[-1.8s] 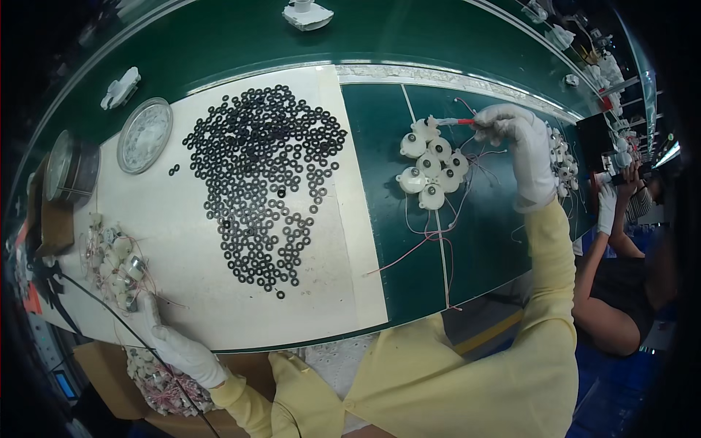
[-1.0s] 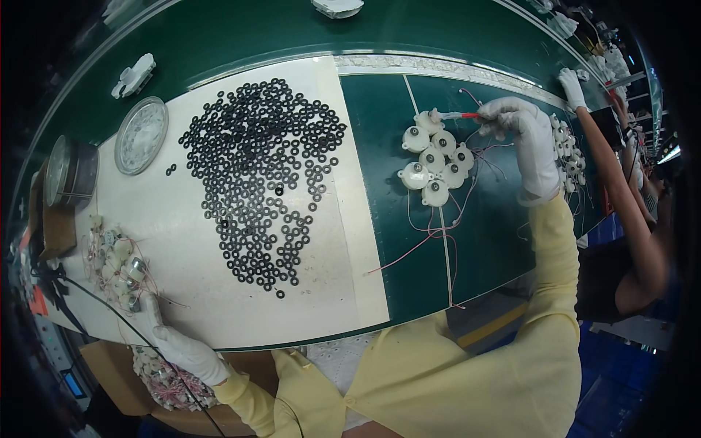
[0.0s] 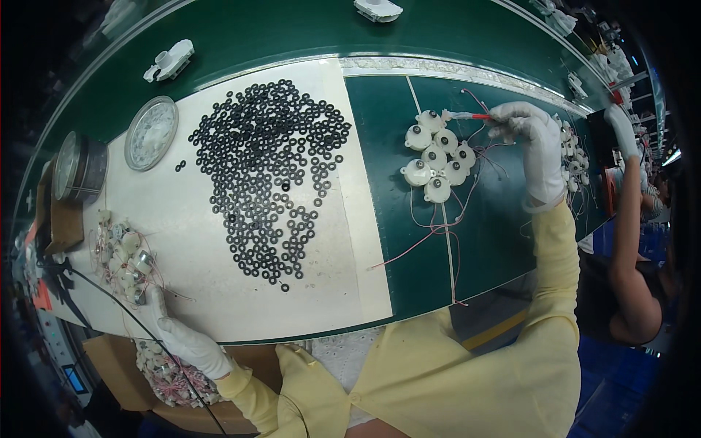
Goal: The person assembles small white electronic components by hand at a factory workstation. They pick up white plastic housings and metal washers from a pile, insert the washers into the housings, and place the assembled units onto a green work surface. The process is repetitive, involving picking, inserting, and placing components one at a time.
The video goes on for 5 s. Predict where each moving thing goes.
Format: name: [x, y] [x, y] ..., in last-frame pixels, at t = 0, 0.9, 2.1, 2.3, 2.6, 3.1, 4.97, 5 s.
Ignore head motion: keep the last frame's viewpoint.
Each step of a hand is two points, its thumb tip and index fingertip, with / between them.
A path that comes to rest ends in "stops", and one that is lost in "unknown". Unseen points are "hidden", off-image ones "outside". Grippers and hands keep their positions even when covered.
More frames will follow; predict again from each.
red-handled brush: [473, 116] [459, 130] [474, 141] [474, 144] [478, 143] [480, 147] [464, 153] [462, 153]
right hand: [515, 122]/[491, 112] [504, 134]/[478, 127] [519, 151]/[495, 140] [517, 155]/[494, 144] [521, 157]/[499, 146] [521, 162]/[500, 149] [486, 123]/[467, 138] [486, 124]/[467, 139]

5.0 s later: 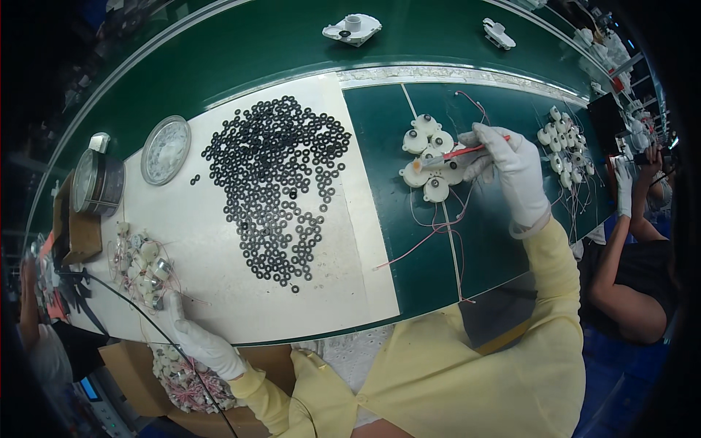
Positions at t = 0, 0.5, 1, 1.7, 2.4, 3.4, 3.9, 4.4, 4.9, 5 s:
red-handled brush: [458, 152] [463, 157] [470, 171] [485, 172] [481, 179] [493, 160] [489, 151] [505, 146] [407, 145] [380, 146]
right hand: [477, 122]/[462, 138] [482, 129]/[468, 144] [491, 141]/[477, 154] [509, 145]/[493, 158] [507, 154]/[490, 166] [519, 137]/[503, 147] [514, 128]/[496, 138] [547, 134]/[521, 134] [161, 203]/[157, 190] [168, 186]/[157, 172]

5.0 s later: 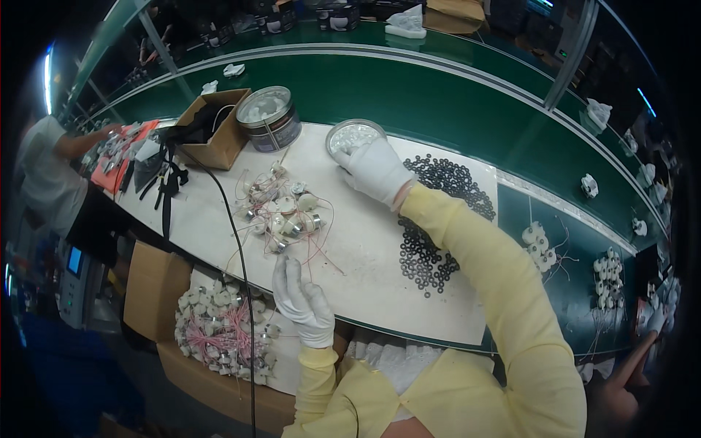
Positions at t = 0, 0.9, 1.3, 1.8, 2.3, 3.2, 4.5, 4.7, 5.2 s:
red-handled brush: [507, 227] [349, 169] stops
bunch of white wired components: [538, 246] [523, 247] [562, 256] [604, 276] hidden hidden hidden hidden hidden
white wired motor component: hidden hidden hidden hidden hidden hidden [365, 295] [367, 293] [355, 306]
left hand: [308, 284]/[290, 260] [482, 252]/[494, 206] [537, 261]/[548, 225] [547, 268]/[555, 245] [265, 179]/[253, 163] [325, 215]/[322, 206] [371, 296]/[364, 281] [376, 297]/[370, 279] [367, 291]/[355, 290]
right hand: [342, 170]/[338, 154] [469, 309]/[485, 280] [529, 298]/[540, 281] [550, 328]/[556, 311] [508, 320]/[506, 305] [498, 312]/[497, 295] [501, 300]/[498, 289] stops

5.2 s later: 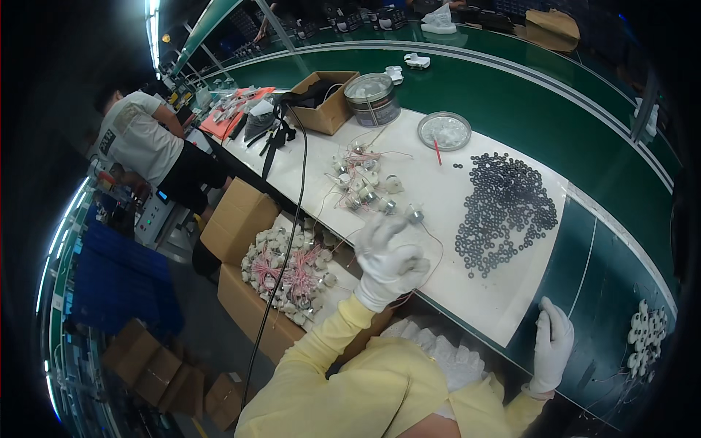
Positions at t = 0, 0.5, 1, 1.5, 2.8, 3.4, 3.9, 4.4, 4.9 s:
white wired motor component: [409, 264] [398, 251] [426, 255] hidden hidden hidden hidden hidden hidden
left hand: [423, 254]/[413, 248] [378, 217]/[402, 229] [432, 258]/[433, 246] [437, 270]/[440, 249] [437, 234]/[448, 222] [439, 230]/[449, 222] [445, 239]/[457, 229] [441, 245]/[452, 235] [437, 247]/[442, 236]
right hand: [543, 318]/[543, 303] [536, 324]/[541, 306] [534, 328]/[540, 308] [540, 331]/[543, 312] [534, 328]/[541, 305] stops

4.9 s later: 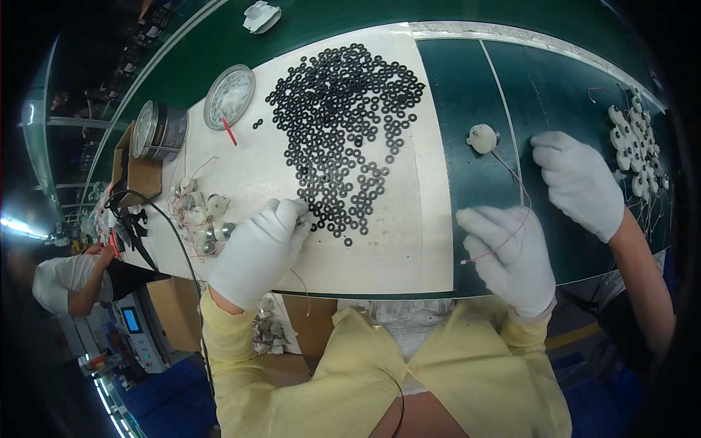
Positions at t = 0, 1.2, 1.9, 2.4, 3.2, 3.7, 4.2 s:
white wired motor component: hidden [319, 336] [569, 218] [550, 160] stops
white wired motor component: [482, 138] [482, 138] [482, 138] [482, 138] [504, 131] [478, 173] [530, 276]
left hand: [301, 226]/[295, 213] [286, 285]/[312, 245] [349, 297]/[359, 254] [345, 293]/[363, 259] [327, 264]/[340, 232] [325, 256]/[338, 228] [339, 265]/[351, 239]
right hand: [471, 244]/[465, 216] [338, 361]/[325, 312] [554, 231]/[557, 195] [571, 141]/[552, 92] [506, 151]/[495, 128] [468, 190]/[452, 143] [508, 302]/[485, 213]

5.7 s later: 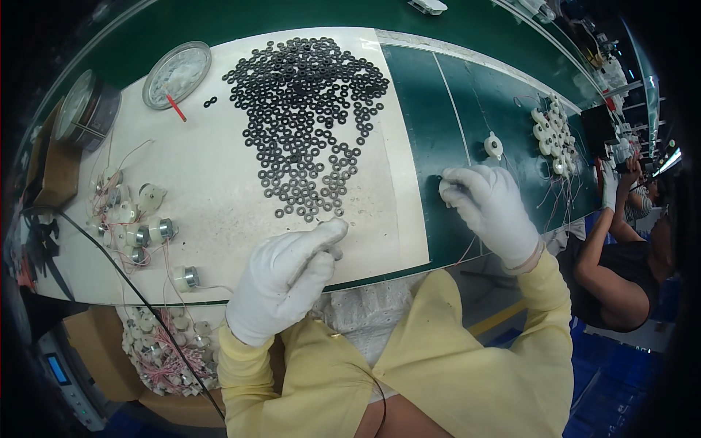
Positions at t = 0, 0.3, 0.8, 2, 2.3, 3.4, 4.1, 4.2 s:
white wired motor component: [186, 279] [186, 279] [186, 279] [175, 245] [173, 237] [183, 245] hidden hidden
left hand: [328, 260]/[339, 224] [328, 260]/[339, 225] [324, 259]/[338, 224] [196, 262]/[157, 229] [197, 220]/[160, 189] [157, 234]/[142, 225] [203, 240]/[189, 223] [211, 249]/[197, 229]
right hand: [453, 193]/[451, 175] [455, 201]/[454, 182] [449, 209]/[445, 193] [538, 176]/[538, 151] [243, 177]/[186, 182] [36, 131]/[52, 86] [425, 199]/[409, 172] [408, 179]/[397, 150]

